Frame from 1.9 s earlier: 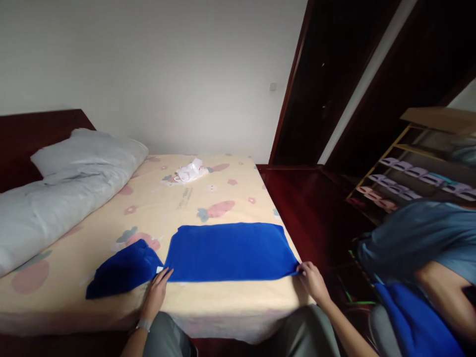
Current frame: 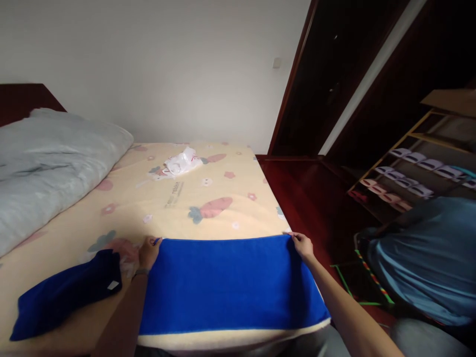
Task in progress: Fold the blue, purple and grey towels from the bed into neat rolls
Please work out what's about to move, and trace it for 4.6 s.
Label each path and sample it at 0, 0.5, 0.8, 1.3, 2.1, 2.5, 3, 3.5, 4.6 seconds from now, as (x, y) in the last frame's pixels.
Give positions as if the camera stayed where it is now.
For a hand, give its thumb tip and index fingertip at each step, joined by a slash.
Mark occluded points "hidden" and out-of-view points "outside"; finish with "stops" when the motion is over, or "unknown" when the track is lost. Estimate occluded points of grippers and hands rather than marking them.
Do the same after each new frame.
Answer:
blue towel: (231, 284) (227, 284) (226, 284) (223, 283) (224, 285) (211, 288) (183, 294) (181, 296) (232, 301)
left hand: (160, 239)/(157, 241) (229, 318)/(235, 310) (324, 342)/(319, 315) (306, 320)/(311, 313) (307, 319)/(307, 316) (222, 307)/(223, 309) (139, 328)/(139, 329) unknown
right hand: (293, 237)/(289, 235) (308, 282)/(310, 278) (314, 300)/(312, 300) (297, 268)/(298, 264) (293, 240)/(288, 237) (237, 230)/(230, 228) (165, 242)/(164, 242) (162, 241)/(159, 243) (279, 238)/(274, 234)

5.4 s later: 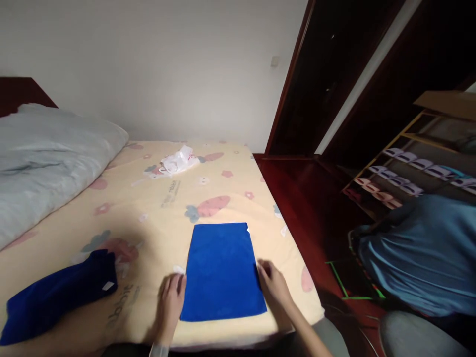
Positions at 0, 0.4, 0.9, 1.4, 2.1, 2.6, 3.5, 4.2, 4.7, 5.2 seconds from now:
blue towel: (222, 271) (222, 271) (223, 273) (222, 273) (223, 271) (222, 280) stops
left hand: (188, 273)/(186, 271) (187, 310)/(182, 318) (187, 318)/(185, 306) (188, 322)/(190, 308) (188, 316)/(190, 308) (180, 319)/(182, 310) (184, 309)/(186, 300) (188, 316)/(189, 305) (186, 312)/(186, 309) (187, 313)/(187, 308)
right hand: (259, 261)/(257, 261) (265, 296)/(267, 304) (268, 305)/(264, 301) (266, 312)/(261, 301) (267, 309)/(259, 301) (271, 312)/(263, 301) (268, 299)/(263, 294) (269, 303)/(264, 298) (267, 300)/(266, 307) (268, 300)/(266, 298)

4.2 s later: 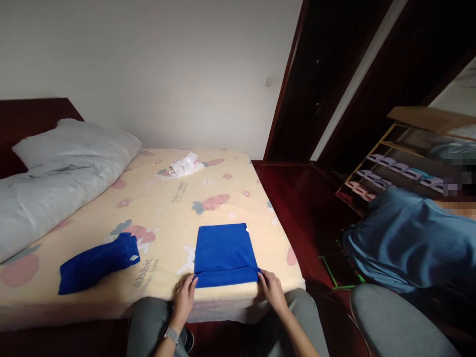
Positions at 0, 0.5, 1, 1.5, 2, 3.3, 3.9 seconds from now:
left hand: (196, 281)/(197, 275) (195, 279)/(194, 279) (196, 279)/(195, 278) (195, 280)/(197, 274) (196, 280)/(197, 274) (209, 293)/(211, 274) (196, 291)/(208, 277)
right hand: (260, 273)/(257, 272) (258, 271)/(258, 278) (259, 271)/(258, 273) (259, 272)/(259, 273) (258, 272)/(259, 273) (249, 289)/(249, 270) (254, 287)/(249, 270)

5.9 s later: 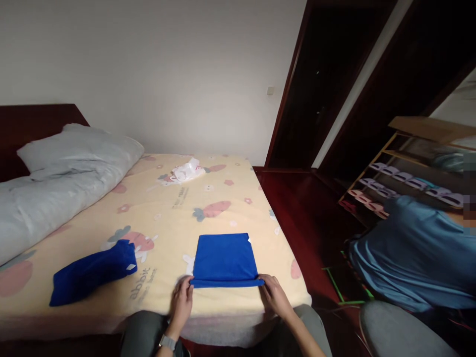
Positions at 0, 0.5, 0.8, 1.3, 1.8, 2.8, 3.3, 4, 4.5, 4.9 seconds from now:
blue towel: (225, 261) (225, 261) (225, 261) (225, 260) (226, 259) (225, 260) (228, 272) stops
left hand: (191, 285)/(193, 278) (193, 280)/(194, 271) (196, 283)/(198, 277) (192, 284)/(197, 275) (221, 294)/(225, 275) (194, 280)/(197, 269) (196, 286)/(196, 277) (197, 288)/(195, 282) (196, 289)/(195, 291) (213, 292)/(216, 276)
right hand: (262, 282)/(256, 278) (261, 273)/(256, 266) (258, 278)/(254, 275) (261, 280)/(256, 276) (232, 292)/(230, 272) (258, 275)/(254, 265) (264, 282)/(261, 278) (263, 285)/(262, 276) (265, 285)/(262, 275) (252, 286)/(247, 271)

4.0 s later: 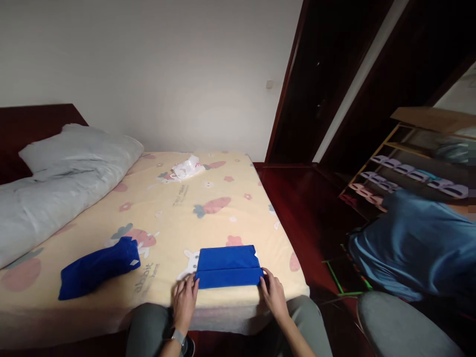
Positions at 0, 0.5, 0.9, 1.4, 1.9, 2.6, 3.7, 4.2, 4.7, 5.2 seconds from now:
blue towel: (228, 267) (228, 267) (228, 265) (227, 265) (228, 261) (228, 255) (229, 243) (228, 238) (227, 236) (244, 246)
left hand: (198, 282)/(196, 276) (198, 283)/(197, 284) (214, 285)/(216, 270) (213, 289)/(215, 269) (197, 275)/(200, 267) (203, 261)/(202, 252) (202, 245)/(202, 240) (204, 240)/(204, 233) (204, 247)/(209, 235) (199, 277)/(199, 261)
right hand: (262, 278)/(261, 269) (264, 278)/(261, 268) (251, 279)/(247, 264) (254, 286)/(251, 267) (259, 272)/(257, 264) (255, 256)/(256, 248) (254, 244)/(253, 241) (252, 236)/(252, 231) (248, 241)/(244, 233) (268, 249)/(262, 246)

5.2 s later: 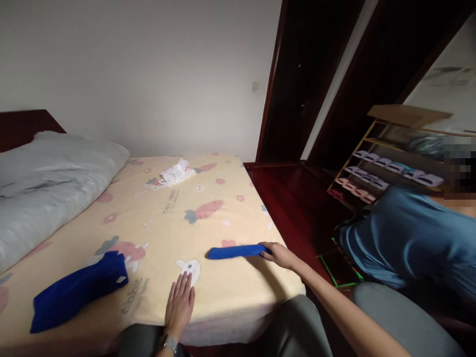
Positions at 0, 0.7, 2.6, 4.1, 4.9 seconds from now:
blue towel: (238, 252) (395, 281) (402, 312) stops
blue towel with white tag: (80, 290) (80, 290) (147, 246) (245, 297) (266, 266)
left hand: (193, 287)/(193, 270) (193, 288)/(192, 271) (162, 248)/(161, 249) (230, 291)/(232, 281) (196, 259)/(197, 259)
right hand: (262, 252)/(257, 249) (418, 313)/(423, 303) (278, 312)/(277, 311) (277, 296)/(275, 307) (334, 242)/(321, 239)

